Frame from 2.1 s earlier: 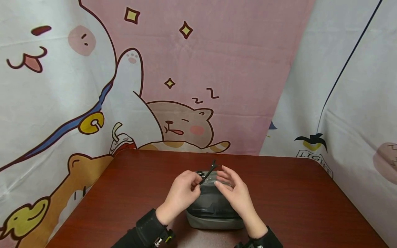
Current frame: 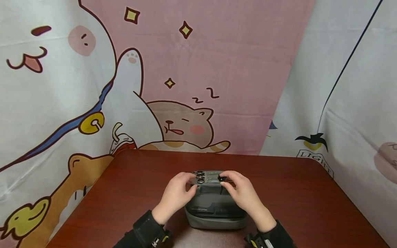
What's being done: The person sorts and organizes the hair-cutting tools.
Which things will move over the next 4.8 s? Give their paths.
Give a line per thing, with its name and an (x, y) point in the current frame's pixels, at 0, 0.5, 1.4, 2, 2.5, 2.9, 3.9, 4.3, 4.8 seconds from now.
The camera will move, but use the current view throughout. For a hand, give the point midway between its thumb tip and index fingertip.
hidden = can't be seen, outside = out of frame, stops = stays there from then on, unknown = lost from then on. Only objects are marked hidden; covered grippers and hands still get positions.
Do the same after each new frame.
black hair clip: (225, 180) (220, 184) (217, 195) stops
gray zippered tool case: (216, 203) (216, 203) (216, 203) (216, 203) (216, 203) (216, 203) (216, 202) (216, 197) (215, 190)
left hand: (198, 183) (192, 190) (192, 198) (193, 188) (189, 175) (189, 175) (193, 175) (193, 166) (193, 158)
right hand: (222, 181) (218, 186) (217, 186) (233, 176) (244, 171) (243, 173) (239, 175) (240, 166) (241, 161)

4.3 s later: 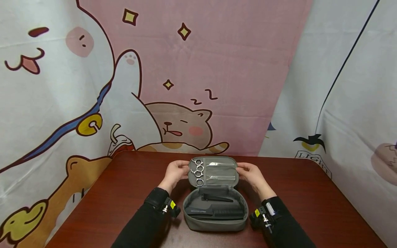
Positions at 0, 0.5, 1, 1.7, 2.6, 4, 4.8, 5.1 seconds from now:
gray zippered tool case: (215, 198) (214, 191) (213, 189) (213, 195) stops
left hand: (192, 167) (192, 159) (190, 160) (189, 177) (188, 193) (210, 190) (221, 196) (221, 195)
right hand: (239, 167) (240, 162) (240, 164) (241, 180) (241, 197) stops

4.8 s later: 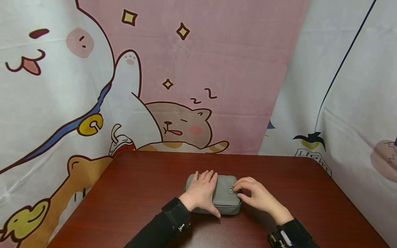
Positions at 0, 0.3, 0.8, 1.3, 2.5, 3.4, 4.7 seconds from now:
gray zippered tool case: (213, 194) (213, 194) (213, 195) (212, 194) (204, 197) hidden (199, 196)
left hand: (221, 194) (221, 193) (220, 193) (218, 193) (206, 195) unknown
right hand: (239, 195) (239, 194) (238, 194) (237, 195) (229, 186) (222, 191) (222, 196)

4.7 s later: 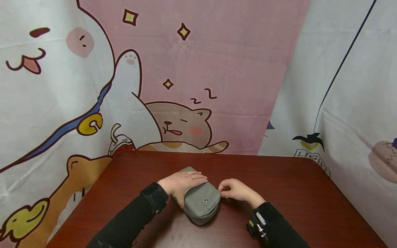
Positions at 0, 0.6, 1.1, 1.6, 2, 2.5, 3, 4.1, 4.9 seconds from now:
right hand: (222, 196) (225, 195) (227, 197) (228, 200) (228, 203) (229, 197) (230, 192) (231, 198) (229, 205)

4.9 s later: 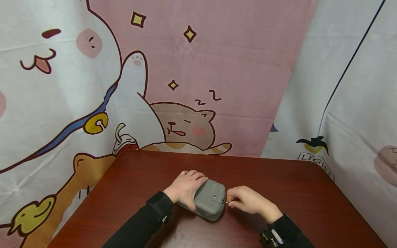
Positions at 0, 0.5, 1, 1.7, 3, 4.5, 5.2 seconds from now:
gray zippered tool case: (202, 196) (201, 197) (202, 195) (203, 192) (206, 188) stops
right hand: (232, 206) (228, 214) (230, 210) (235, 203) (238, 191) (236, 192) (233, 198)

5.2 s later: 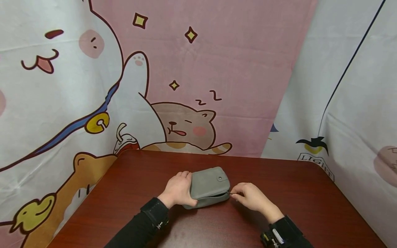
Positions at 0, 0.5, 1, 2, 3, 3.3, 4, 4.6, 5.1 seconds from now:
gray zippered tool case: (205, 188) (205, 188) (205, 188) (205, 188) (208, 188) (211, 189) (215, 190) stops
left hand: (196, 187) (196, 187) (196, 187) (196, 188) (201, 187) (203, 187) (209, 187) (210, 188) (207, 186)
right hand: (233, 197) (226, 201) (220, 203) (212, 206) (217, 197) (220, 187) stops

